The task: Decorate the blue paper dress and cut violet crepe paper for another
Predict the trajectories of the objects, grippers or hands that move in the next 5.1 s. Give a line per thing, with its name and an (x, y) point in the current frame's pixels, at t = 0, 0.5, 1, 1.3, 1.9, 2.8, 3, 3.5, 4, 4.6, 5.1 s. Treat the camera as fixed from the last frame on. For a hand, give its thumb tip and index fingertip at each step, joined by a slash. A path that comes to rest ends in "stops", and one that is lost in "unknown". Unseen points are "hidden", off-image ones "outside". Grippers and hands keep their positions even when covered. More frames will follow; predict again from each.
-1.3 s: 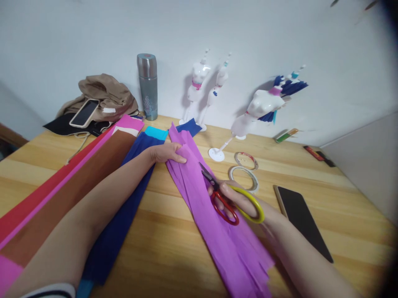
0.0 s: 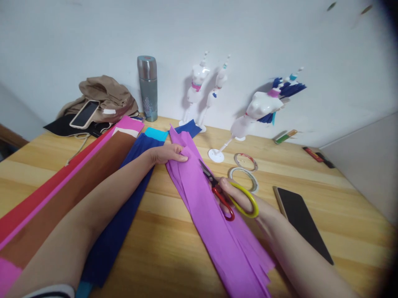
red and yellow handled scissors: (221, 189) (220, 187) (222, 189) (221, 187) (217, 184) (216, 181) (215, 180) (212, 175) (212, 175) (210, 170) (211, 169)
violet crepe paper sheet: (209, 215) (208, 214) (208, 215) (207, 215) (205, 214) (204, 212) (204, 212) stops

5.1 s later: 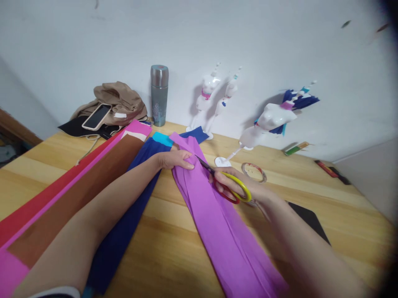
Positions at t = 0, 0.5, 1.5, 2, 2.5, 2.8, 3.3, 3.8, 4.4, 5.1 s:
red and yellow handled scissors: (220, 178) (219, 176) (241, 190) (259, 276) outside outside outside outside (270, 230) (250, 233)
violet crepe paper sheet: (215, 219) (215, 219) (219, 226) (238, 272) (238, 272) (221, 260) (215, 229) (215, 229) (231, 248) (229, 158)
long folded violet crepe paper strip: (243, 231) (243, 231) (243, 231) (240, 228) (238, 226) (227, 215) (44, 241) (98, 225) stops
right hand: (210, 174)/(218, 186) (212, 168)/(213, 182) (219, 189)/(233, 196) (218, 236)/(218, 236) (206, 264)/(200, 251) (206, 275)/(200, 258) (205, 262)/(199, 254) (207, 265)/(208, 260) (230, 202)/(234, 204) (226, 215)/(223, 196)

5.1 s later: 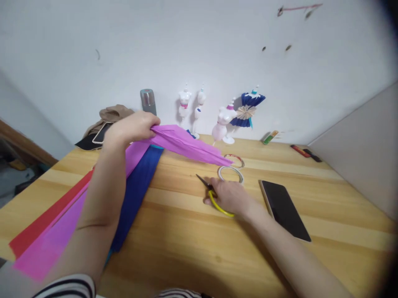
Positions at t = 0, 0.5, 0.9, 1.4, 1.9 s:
violet crepe paper sheet: (182, 143) (198, 168) (184, 186) (183, 185) (186, 183)
left hand: (150, 132)/(152, 135) (170, 169)/(175, 174) (167, 200)/(164, 197) (173, 178)/(170, 173) (181, 176)/(178, 171)

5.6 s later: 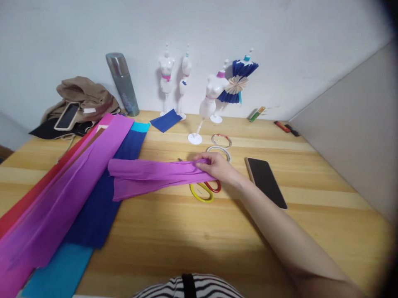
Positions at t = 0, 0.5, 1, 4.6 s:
violet crepe paper sheet: (159, 175) (161, 175) (174, 173) (176, 180)
right hand: (197, 165)/(193, 164) (196, 164)/(192, 162) (205, 153)/(202, 142) (201, 162)/(200, 165)

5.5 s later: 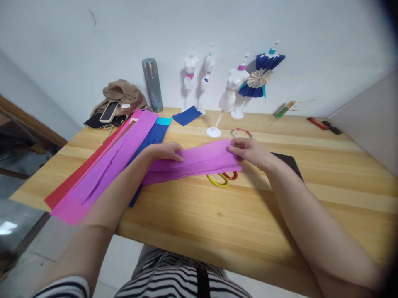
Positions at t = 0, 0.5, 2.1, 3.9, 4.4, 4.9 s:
violet crepe paper sheet: (192, 162) (187, 155) (193, 151) (197, 139) (202, 167) (203, 162)
left hand: (182, 161)/(177, 160) (175, 145)/(173, 147) (193, 155)/(189, 157) unknown

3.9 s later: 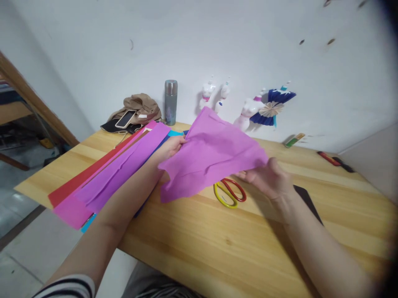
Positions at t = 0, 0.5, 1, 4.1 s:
violet crepe paper sheet: (210, 155) (213, 184) (213, 180) (211, 181)
right hand: (264, 155)/(245, 155) (242, 163)/(246, 153) (247, 161)/(251, 158) unknown

